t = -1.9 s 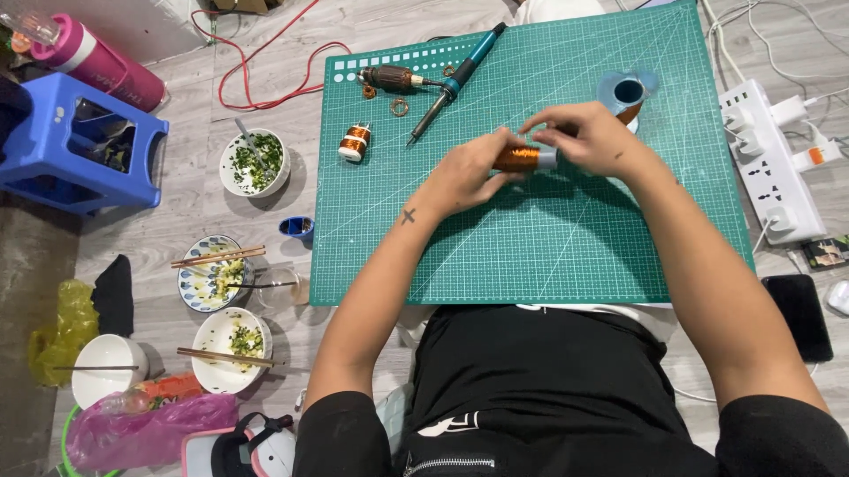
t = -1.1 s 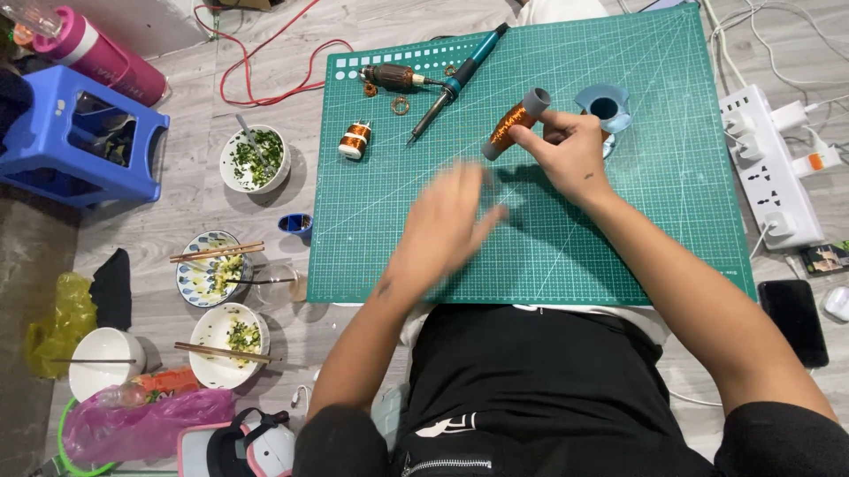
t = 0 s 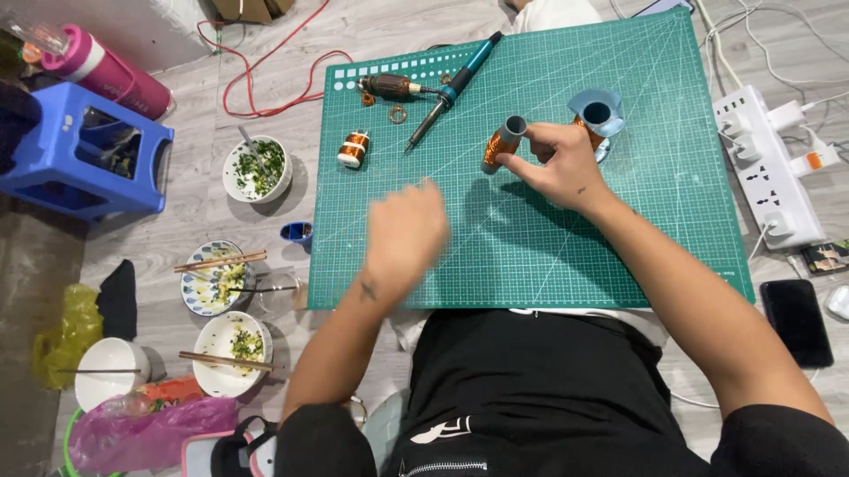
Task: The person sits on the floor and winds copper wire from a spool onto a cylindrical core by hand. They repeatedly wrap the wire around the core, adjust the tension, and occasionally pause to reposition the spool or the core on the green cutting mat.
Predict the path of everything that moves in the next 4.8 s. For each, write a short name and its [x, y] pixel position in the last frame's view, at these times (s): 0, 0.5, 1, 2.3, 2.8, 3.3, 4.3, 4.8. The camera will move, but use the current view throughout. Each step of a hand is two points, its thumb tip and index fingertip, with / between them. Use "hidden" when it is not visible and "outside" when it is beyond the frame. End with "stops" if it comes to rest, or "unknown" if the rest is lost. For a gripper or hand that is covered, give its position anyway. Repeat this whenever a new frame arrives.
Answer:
grey cylindrical core wound with copper wire: [503, 144] [501, 145] [509, 147] [515, 110] [503, 119] [489, 143] [200, 173] [428, 146]
blue spool of copper wire: [593, 125] [593, 125] [593, 125] [593, 125] [593, 125] [558, 145] [581, 113] [590, 109]
left hand: [441, 204]/[432, 214] [603, 371]/[609, 357] [704, 426]/[742, 424] [509, 133]/[523, 112] [515, 137]/[512, 137] [502, 166]/[501, 146] [226, 185]/[222, 161] [442, 170]/[446, 138]
right hand: [503, 159]/[500, 145] [502, 161]/[499, 145] [506, 161]/[508, 132] [526, 136]/[530, 130] [529, 145]/[534, 143] [575, 103]/[611, 129] [601, 74]/[627, 97] [493, 154]/[485, 137]

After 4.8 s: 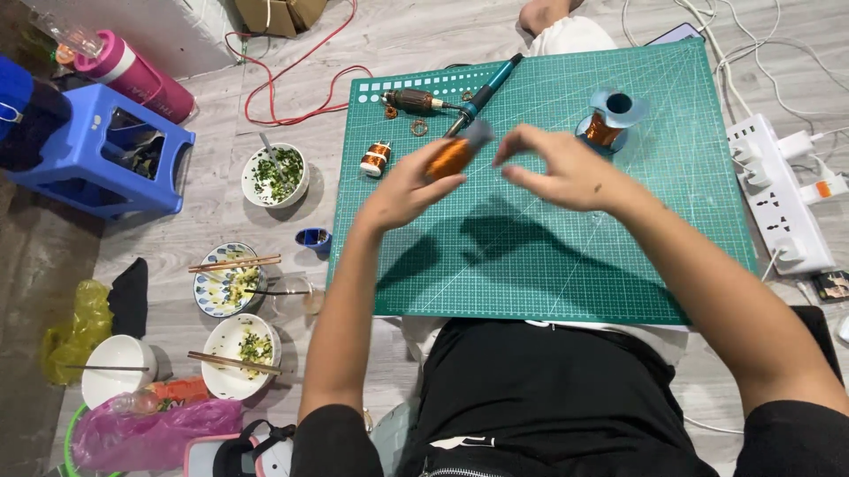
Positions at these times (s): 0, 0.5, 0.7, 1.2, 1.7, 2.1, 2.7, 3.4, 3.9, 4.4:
grey cylindrical core wound with copper wire: [451, 156] [508, 140] [509, 144] [528, 187] [518, 182] [519, 180] [522, 210] [516, 156] [529, 190] [517, 161]
left hand: [464, 179]/[468, 149] [519, 159]/[524, 134] [501, 143]/[515, 131] [520, 184]/[517, 177] [506, 174]/[508, 168] [512, 177]/[500, 174] [515, 197]/[508, 200] [505, 153]/[508, 145] [522, 191]/[535, 187] [516, 173]/[516, 156]
right hand: [513, 165]/[506, 149] [529, 156]/[528, 155] [534, 158]/[531, 157] [546, 155]/[544, 152] [533, 186]/[523, 179] [538, 168]/[535, 165] [536, 167]/[533, 165] [543, 155]/[542, 159] [547, 159]/[547, 156] [536, 171]/[542, 167]

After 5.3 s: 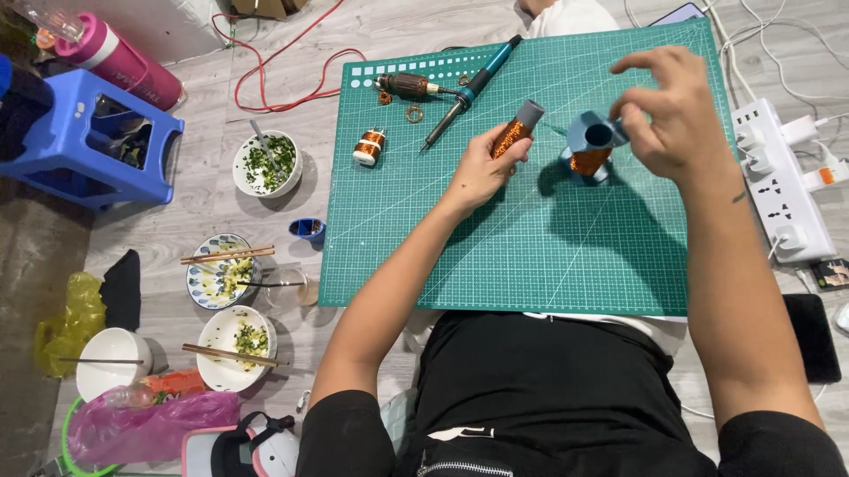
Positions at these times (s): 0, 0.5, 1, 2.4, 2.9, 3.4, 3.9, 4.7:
grey cylindrical core wound with copper wire: [513, 134] [447, 127] [226, 131] [519, 200] [493, 147] [510, 197] [492, 148] [498, 142]
blue spool of copper wire: [590, 150] [590, 141] [616, 104] stops
left hand: [530, 142]/[531, 145] [459, 128]/[466, 131] [223, 121]/[234, 120] [517, 207]/[505, 214] [494, 169]/[489, 169] [510, 208]/[505, 211] [497, 171]/[490, 171] [510, 156]/[498, 137]
right hand: [625, 111]/[614, 126] [601, 106]/[627, 121] [634, 76]/[650, 94] [532, 158]/[533, 156] [516, 178]/[515, 177] [524, 159]/[523, 159] [526, 168]/[520, 166] [525, 167]/[526, 165]

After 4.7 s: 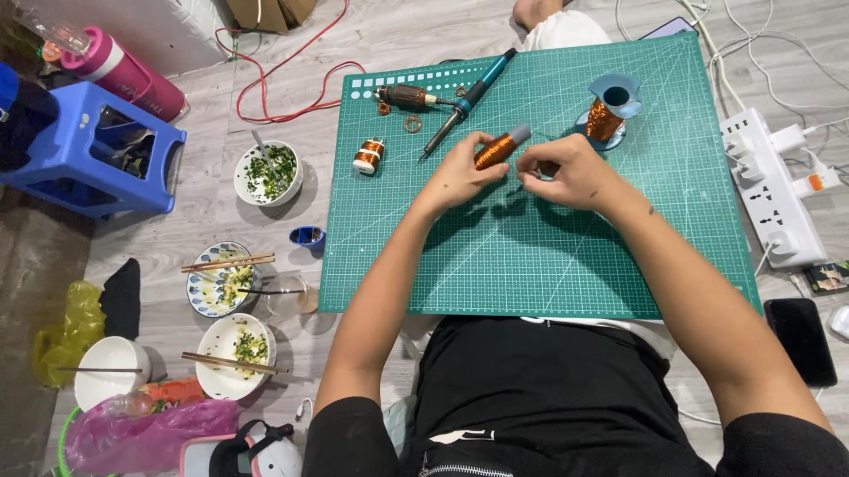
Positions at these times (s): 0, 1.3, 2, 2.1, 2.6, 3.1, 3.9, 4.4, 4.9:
grey cylindrical core wound with copper wire: [496, 150] [498, 146] [513, 184] [507, 167] [503, 141] [516, 203] [518, 148] [514, 144] [440, 115]
blue spool of copper wire: [606, 114] [606, 114] [606, 114] [606, 114] [606, 114] [606, 114] [606, 114] [566, 151] [580, 141]
left hand: [507, 164]/[496, 146] [510, 161]/[492, 138] [517, 194]/[506, 175] [516, 179]/[499, 160] [513, 146]/[496, 139] [520, 207]/[517, 194] [521, 144]/[518, 167] [528, 147]/[523, 157] [456, 110]/[461, 122]
right hand: [522, 175]/[523, 173] [521, 167]/[520, 163] [530, 161]/[530, 158] [529, 167]/[528, 164] [525, 162]/[529, 158] [534, 162]/[532, 160] [538, 166]/[527, 162] [586, 137]/[580, 143] [579, 117]/[594, 127]

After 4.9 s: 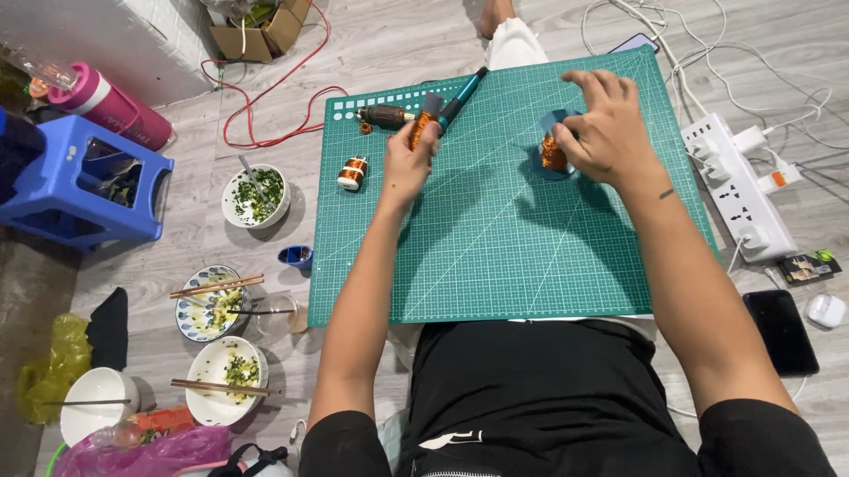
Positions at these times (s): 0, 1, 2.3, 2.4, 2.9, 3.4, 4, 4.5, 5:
grey cylindrical core wound with copper wire: [422, 127] [446, 134] [492, 160] [485, 152] [496, 162] [508, 202] [499, 168] [491, 172] [492, 160]
blue spool of copper wire: [556, 148] [561, 124] stops
left hand: [437, 122]/[443, 134] [452, 136]/[458, 145] [499, 172]/[484, 154] [492, 161]/[477, 144] [488, 167]/[483, 152] [504, 196]/[497, 187] [496, 176]/[480, 156] [499, 182]/[488, 169] [505, 166]/[496, 176]
right hand: [554, 126]/[569, 135] [515, 172]/[512, 138] [507, 179]/[510, 177] [507, 181]/[511, 179] [511, 166]/[513, 168] [519, 174]/[520, 165] [520, 170]/[508, 166] [508, 181]/[517, 180] [516, 169]/[523, 173]

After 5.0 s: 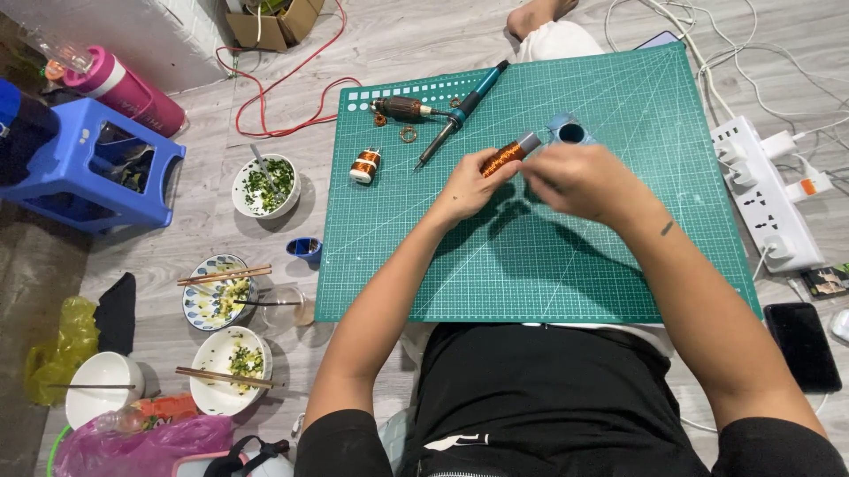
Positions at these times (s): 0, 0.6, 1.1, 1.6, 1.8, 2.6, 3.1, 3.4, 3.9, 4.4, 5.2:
grey cylindrical core wound with copper wire: [507, 158] [438, 117] [254, 88] [483, 124] [496, 128] [499, 165] [502, 154] [496, 155] [500, 149] [510, 186] [516, 178]
blue spool of copper wire: [569, 142] [574, 146] [594, 118] [601, 115] stops
left hand: [521, 165]/[511, 175] [456, 115]/[451, 128] [275, 87]/[280, 100] [493, 132]/[499, 112] [512, 137]/[511, 114] [494, 163]/[507, 157] [504, 165]/[501, 152] [489, 155]/[493, 140] [501, 157]/[492, 146] [507, 181]/[506, 172] [514, 182]/[512, 166]
right hand: [532, 168]/[539, 172] [555, 122]/[597, 138] [591, 77]/[618, 116] [510, 158]/[502, 115] [525, 141]/[524, 128] [538, 146]/[534, 144] [520, 169]/[521, 167] [522, 169]/[527, 170] [526, 167]/[524, 165] [530, 158]/[530, 155] [537, 143]/[540, 145]

